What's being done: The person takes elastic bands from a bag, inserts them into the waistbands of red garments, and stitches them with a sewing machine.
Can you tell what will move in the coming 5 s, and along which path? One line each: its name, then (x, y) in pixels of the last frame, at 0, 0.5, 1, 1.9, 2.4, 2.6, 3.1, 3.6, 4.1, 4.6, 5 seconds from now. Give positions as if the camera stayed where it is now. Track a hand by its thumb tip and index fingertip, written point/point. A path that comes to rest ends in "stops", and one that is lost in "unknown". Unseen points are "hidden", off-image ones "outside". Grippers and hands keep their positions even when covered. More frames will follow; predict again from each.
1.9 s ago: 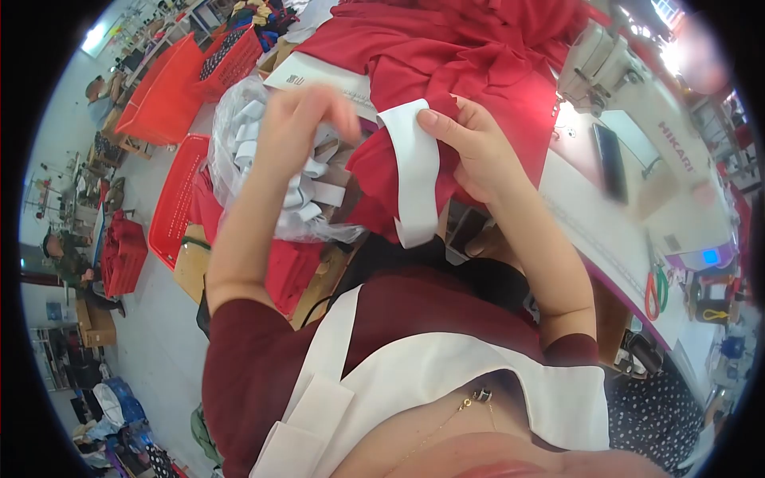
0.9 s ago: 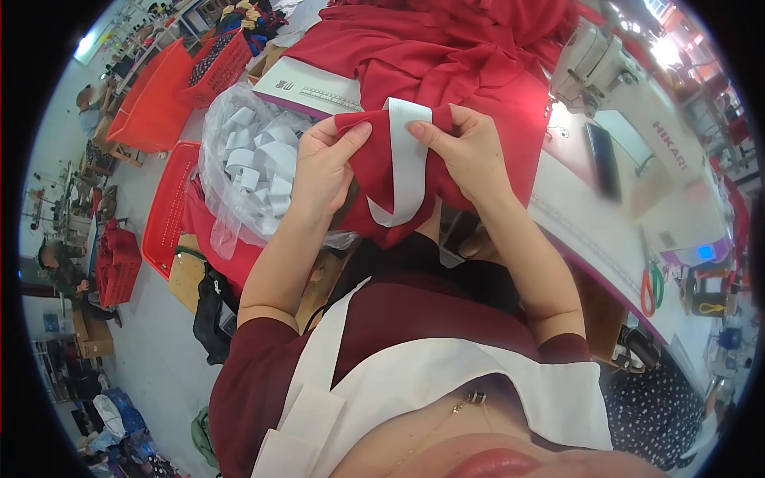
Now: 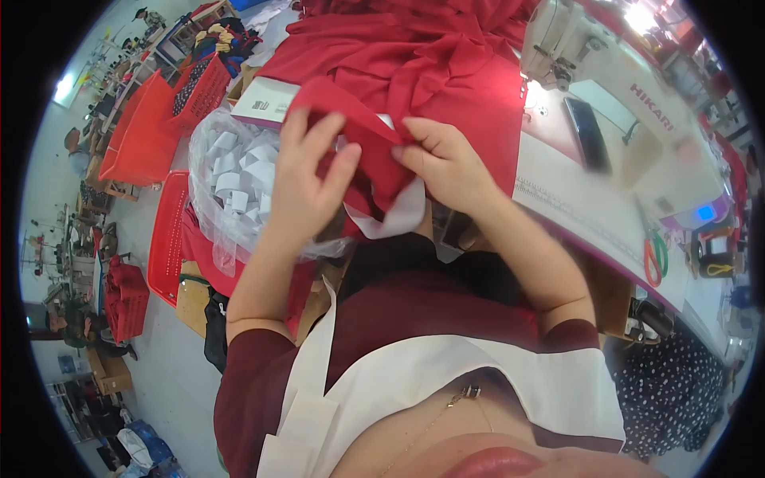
red garment: (421, 102) (417, 126) (399, 106) (455, 103) (459, 105) (451, 111) (450, 109) (449, 105) (439, 103) (435, 98) (430, 95)
white elastic band loop: (400, 215) (410, 234) (427, 187) (449, 125) (460, 134) (456, 139) (457, 139) (462, 130) (465, 116) (484, 101) (479, 128)
left hand: (358, 149)/(345, 112) (397, 193)/(399, 181) (382, 200)/(381, 199) (498, 89)/(510, 85) (513, 105)/(515, 102) (514, 107)/(517, 104) (509, 92)/(509, 85) (511, 98)/(511, 94) (513, 89)/(512, 84) (457, 86)/(454, 81) (456, 108)/(448, 98)
right hand: (400, 150)/(385, 138) (414, 197)/(409, 167) (399, 196)/(406, 190) (498, 138)/(495, 118) (515, 162)/(505, 142) (533, 151)/(525, 131) (530, 133)/(521, 114) (529, 126)/(521, 112) (535, 118)/(527, 99) (509, 147)/(515, 148) (439, 160)/(446, 153)

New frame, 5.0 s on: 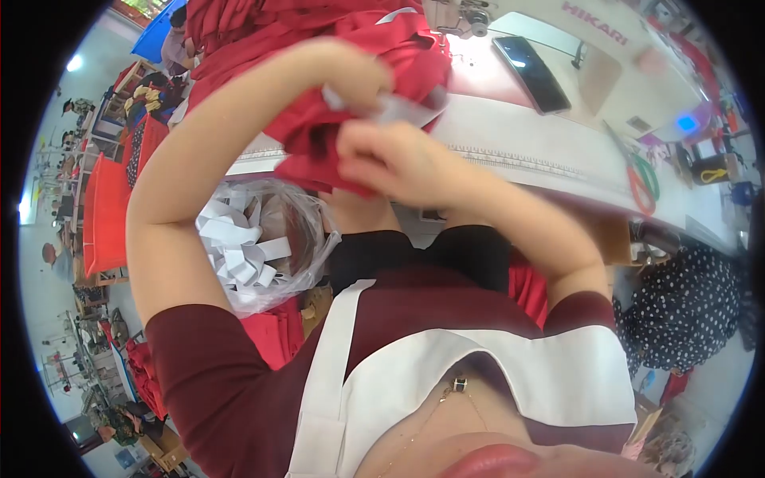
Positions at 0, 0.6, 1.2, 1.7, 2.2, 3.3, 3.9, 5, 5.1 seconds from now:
red garment: (329, 102) (344, 97) (360, 87) (365, 85) (373, 80) (347, 92) (352, 64) (342, 95) (345, 109)
white elastic band loop: (400, 110) (389, 141) (399, 139) (382, 127) (393, 93) (372, 108) (387, 36) (376, 82) (364, 76)
left hand: (366, 99)/(356, 91) (361, 165)/(370, 166) (297, 62)/(306, 42) (352, 179)/(368, 144) (439, 123)/(439, 127) (427, 63)/(426, 46) (408, 92)/(391, 85) (361, 115)/(347, 113) (354, 110)/(341, 107)
right hand: (355, 175)/(361, 162) (418, 109)/(397, 109) (399, 153)/(372, 146) (420, 150)/(395, 145) (427, 172)/(424, 167) (450, 138)/(438, 128) (467, 131)/(449, 115) (413, 233)/(429, 218) (421, 233)/(430, 223)

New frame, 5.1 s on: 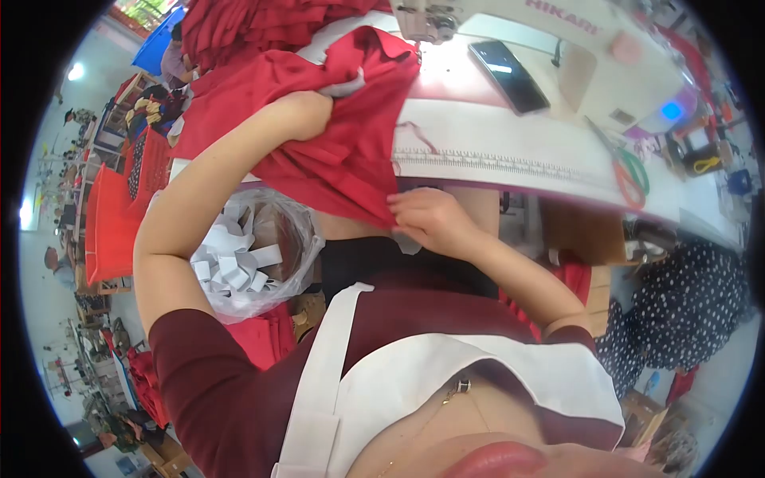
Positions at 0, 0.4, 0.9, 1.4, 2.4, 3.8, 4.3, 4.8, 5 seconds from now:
red garment: (323, 119) (326, 127) (330, 121) (328, 109) (328, 99) (317, 89) (327, 133) stops
white elastic band loop: (343, 87) (357, 78) (357, 106) (363, 92) (359, 101) hidden (338, 55) (322, 66) (318, 56)
left hand: (334, 120)/(322, 119) (354, 122)/(367, 116) (363, 101)/(361, 86) (397, 135)/(398, 139) (406, 69)/(407, 54) (350, 13)/(345, 11) (348, 79)/(341, 72) (343, 83)/(339, 76) (342, 69)/(332, 70)
right hand: (397, 235)/(405, 225) (397, 115)/(377, 109) (368, 143)/(351, 140) (413, 140)/(410, 129) (428, 135)/(416, 123) (310, 74)/(324, 70) (398, 195)/(394, 169) (419, 133)/(425, 96) (423, 117)/(431, 98)

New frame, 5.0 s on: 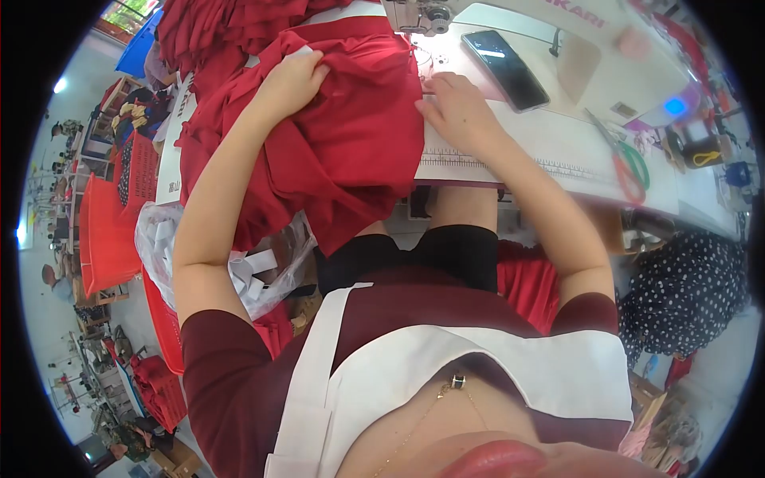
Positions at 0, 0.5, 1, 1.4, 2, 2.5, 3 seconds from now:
red garment: (311, 137) (313, 140) (303, 144) (319, 139) (332, 120) (327, 115) (313, 115)
white elastic band loop: (301, 53) (310, 82) (322, 123) (319, 80) hidden hidden (355, 141)
left hand: (327, 66)/(317, 66) (338, 63)/(336, 68) (345, 85)/(353, 86) (328, 111)/(338, 98) (401, 127)/(398, 129) (391, 109)/(405, 118) (406, 84)/(405, 68)
right hand: (416, 114)/(425, 93) (416, 97)/(407, 98) (399, 77)/(364, 76) (362, 131)/(338, 127) (376, 183)/(375, 177) (414, 101)/(407, 84) (431, 150)/(420, 139)

